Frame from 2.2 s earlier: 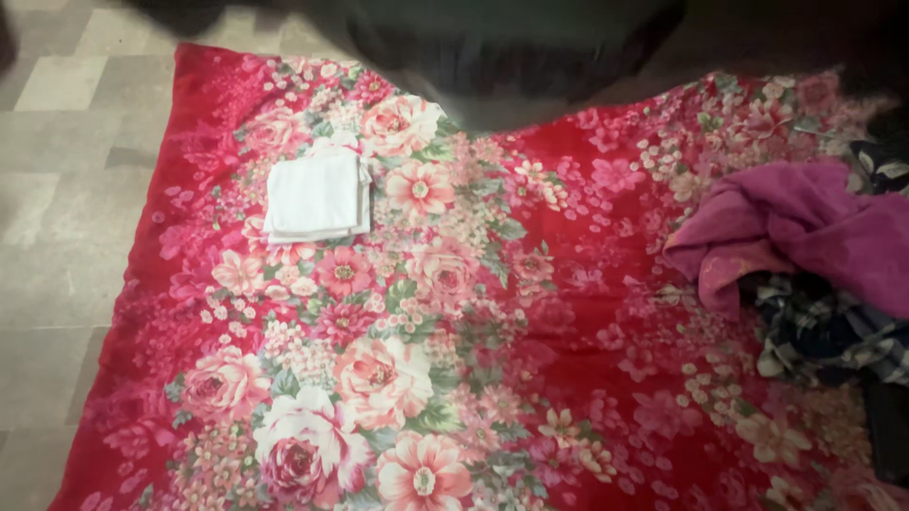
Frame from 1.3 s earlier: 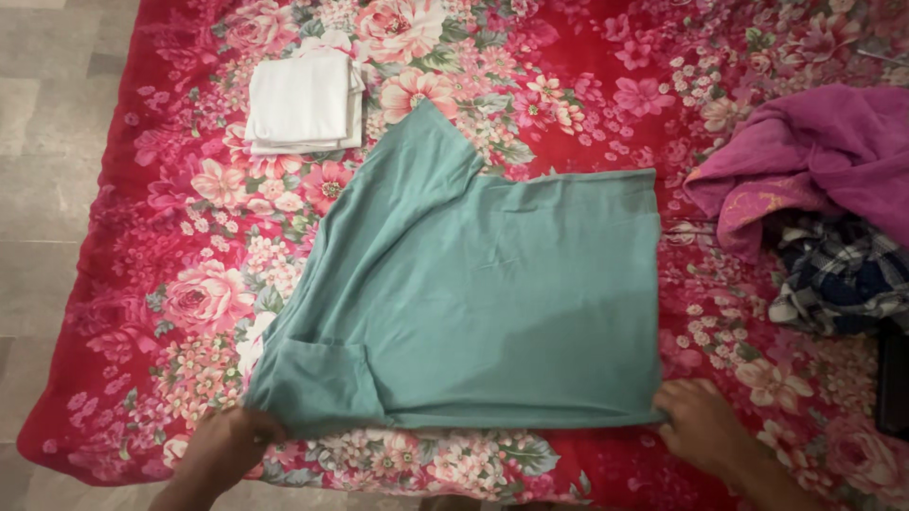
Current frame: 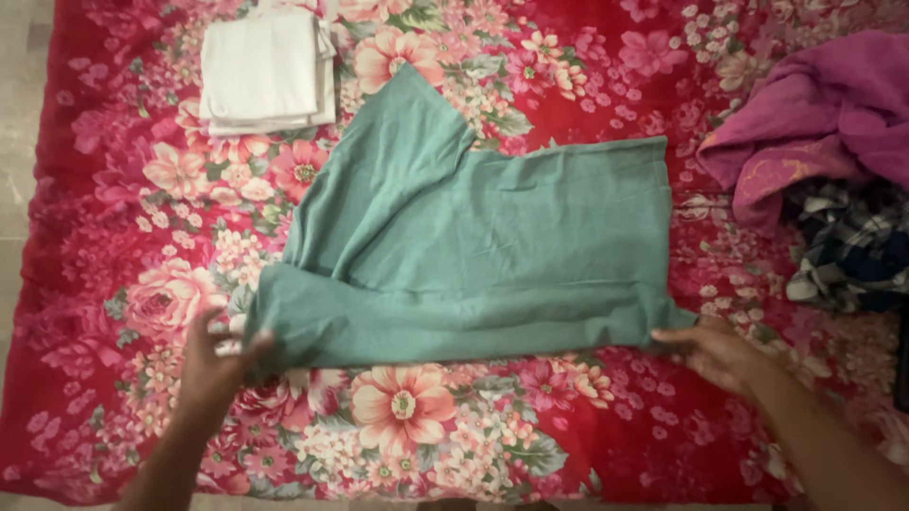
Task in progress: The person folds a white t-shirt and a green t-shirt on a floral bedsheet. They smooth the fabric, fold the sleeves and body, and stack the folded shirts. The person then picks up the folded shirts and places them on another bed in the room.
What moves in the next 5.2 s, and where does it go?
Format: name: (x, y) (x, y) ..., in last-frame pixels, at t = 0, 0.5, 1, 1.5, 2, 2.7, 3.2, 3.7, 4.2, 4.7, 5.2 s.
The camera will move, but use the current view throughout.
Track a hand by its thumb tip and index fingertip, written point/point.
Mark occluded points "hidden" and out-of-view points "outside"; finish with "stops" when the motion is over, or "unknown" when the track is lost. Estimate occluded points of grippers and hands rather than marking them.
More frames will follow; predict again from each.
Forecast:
green t-shirt with dark print: (469, 258) (473, 256) (463, 290) (474, 288) (450, 293) (443, 284) (446, 290) (459, 272) (430, 263) (436, 272) (458, 276)
left hand: (264, 340)/(221, 316) (233, 360)/(241, 354) (217, 413)/(209, 383) (287, 331)/(262, 275) (284, 336)/(280, 314) (249, 396)/(239, 374) (204, 406)/(211, 408) (327, 236)/(304, 205) (243, 209)/(238, 210) (319, 213)/(322, 151) (338, 198)/(325, 145)
right hand: (657, 337)/(655, 321) (699, 300)/(686, 306) (682, 357)/(688, 364) (514, 358)/(513, 334) (302, 357)/(322, 309) (357, 353)/(370, 341) (389, 397)/(396, 387) (388, 237)/(390, 198) (474, 207)/(476, 163) (547, 213)/(541, 174) (598, 214)/(597, 197)

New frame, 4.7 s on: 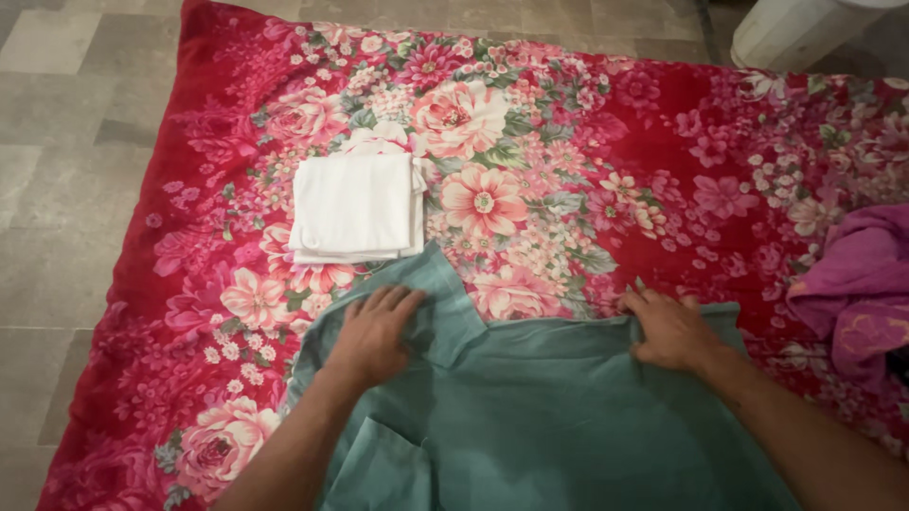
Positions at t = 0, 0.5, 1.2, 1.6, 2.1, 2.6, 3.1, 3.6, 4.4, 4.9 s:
green t-shirt with dark print: (525, 419) (543, 419) (539, 427) (533, 434) (525, 432) (525, 423) (546, 397) (546, 417) (535, 428) (572, 442)
left hand: (402, 348)/(414, 286) (419, 328)/(409, 274) (374, 475)/(347, 452) (354, 457)/(337, 439) outside outside/(302, 506) (398, 318)/(383, 276) (408, 316)/(398, 269) (320, 507)/(336, 487) (287, 508)/(301, 495)
right hand: (636, 351)/(625, 308) (686, 352)/(680, 331) outside/(430, 488) (419, 499)/(429, 437) outside outside/(519, 504) (465, 335)/(477, 343) (458, 348)/(460, 351) (444, 499)/(433, 484) (487, 466)/(480, 445)

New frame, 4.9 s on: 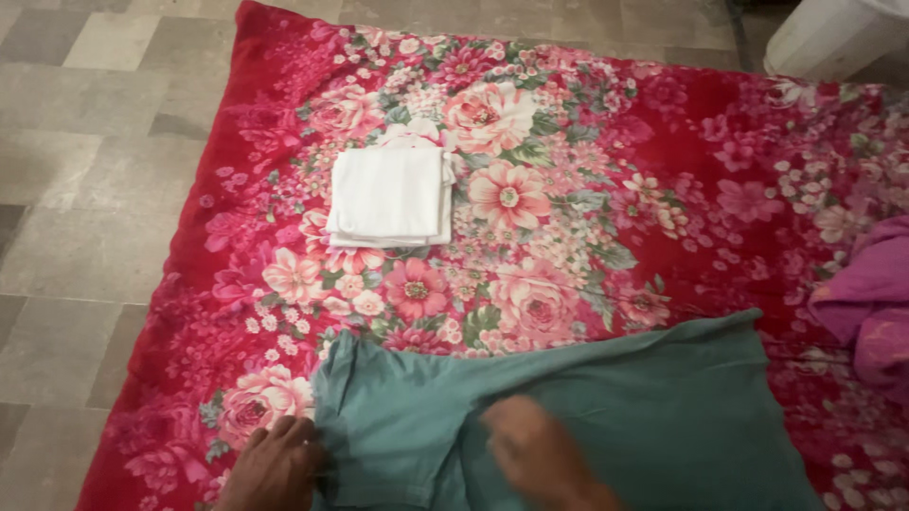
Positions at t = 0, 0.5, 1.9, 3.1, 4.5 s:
green t-shirt with dark print: (582, 426) (554, 437) (568, 458) (570, 470) (529, 469)
left hand: (312, 467)/(325, 456) (517, 384)/(523, 361) (501, 416)/(507, 386) (595, 427)/(604, 412) outside
right hand: (500, 444)/(494, 423) (627, 364)/(622, 326) (744, 403)/(741, 374) (713, 433)/(708, 420) (739, 406)/(752, 393)

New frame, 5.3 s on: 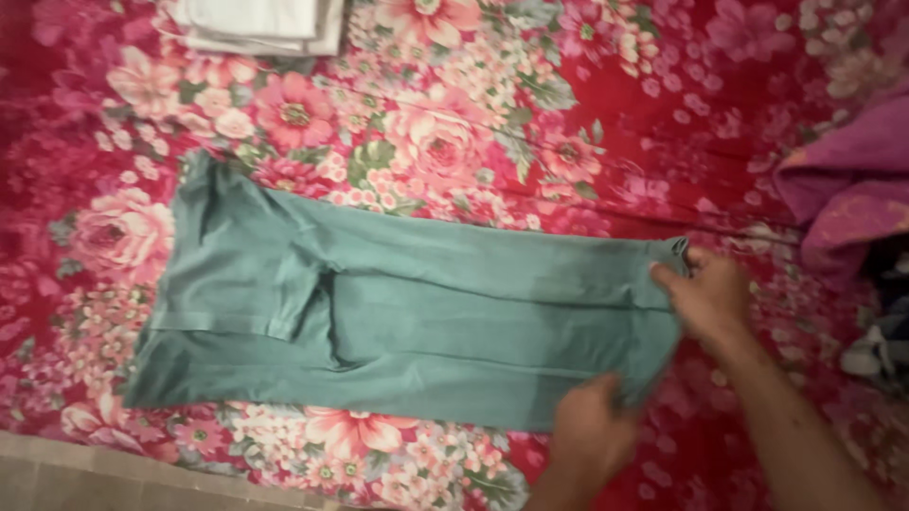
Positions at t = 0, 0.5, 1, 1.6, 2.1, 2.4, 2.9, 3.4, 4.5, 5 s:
green t-shirt with dark print: (412, 324) (369, 312) (356, 309) (364, 300) (383, 297) (368, 301) (369, 306) (377, 305) (292, 286) (280, 280)
left hand: (620, 407)/(613, 400) (457, 379)/(441, 359) (393, 381)/(379, 367) (420, 367)/(385, 343) (436, 376)/(421, 354) (398, 368)/(387, 359) (575, 363)/(544, 374) (531, 374)/(512, 354) (199, 366)/(200, 359) (245, 337)/(223, 278)
right hand: (655, 267)/(658, 262) (481, 245)/(503, 211) (463, 240)/(478, 204) (449, 237)/(446, 206) (456, 229)/(435, 233) (427, 211)/(416, 183) (533, 240)/(551, 232) (520, 245)/(529, 258) (200, 190)/(223, 199) (207, 257)/(216, 204)

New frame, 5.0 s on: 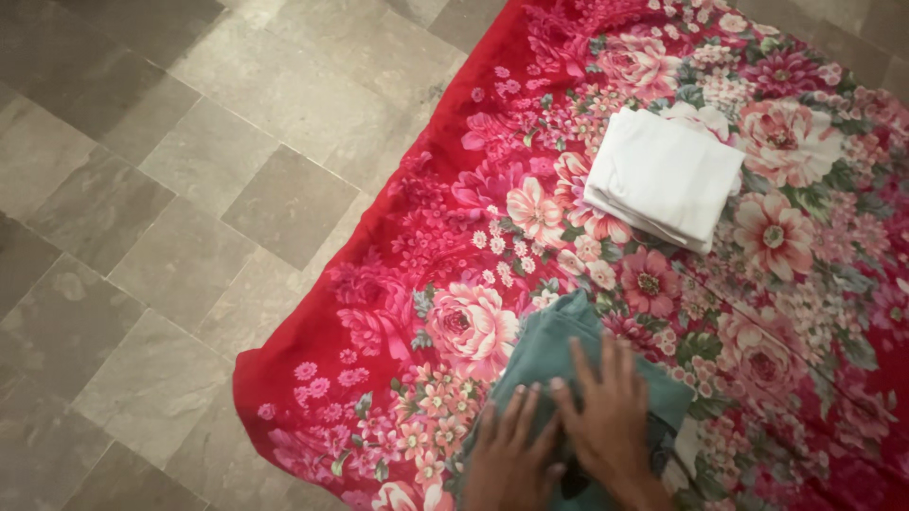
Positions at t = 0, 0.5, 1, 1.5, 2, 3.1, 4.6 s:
green t-shirt with dark print: (575, 412) (578, 418) (577, 441) stops
left hand: (567, 471)/(567, 408) (550, 468)/(552, 409) outside/(509, 478) unknown
right hand: (557, 382)/(579, 338) (538, 376)/(563, 323) (565, 481)/(574, 449) unknown

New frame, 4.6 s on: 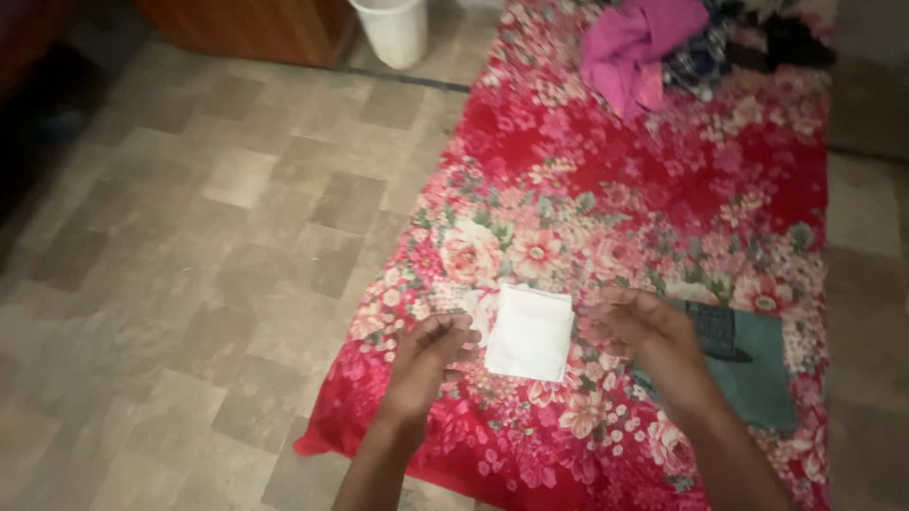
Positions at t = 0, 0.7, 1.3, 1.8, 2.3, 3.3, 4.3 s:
folded white t-shirt stack: (530, 334) (530, 330) (528, 330) (568, 330) outside hidden hidden
left hand: (461, 325)/(469, 326) (513, 331)/(498, 320) (526, 322)/(522, 314) (548, 311)/(547, 310) (596, 471)/(640, 463) unknown
right hand: (609, 311)/(597, 302) (562, 332)/(564, 331) (543, 331)/(543, 327) (584, 337)/(599, 318) outside unknown

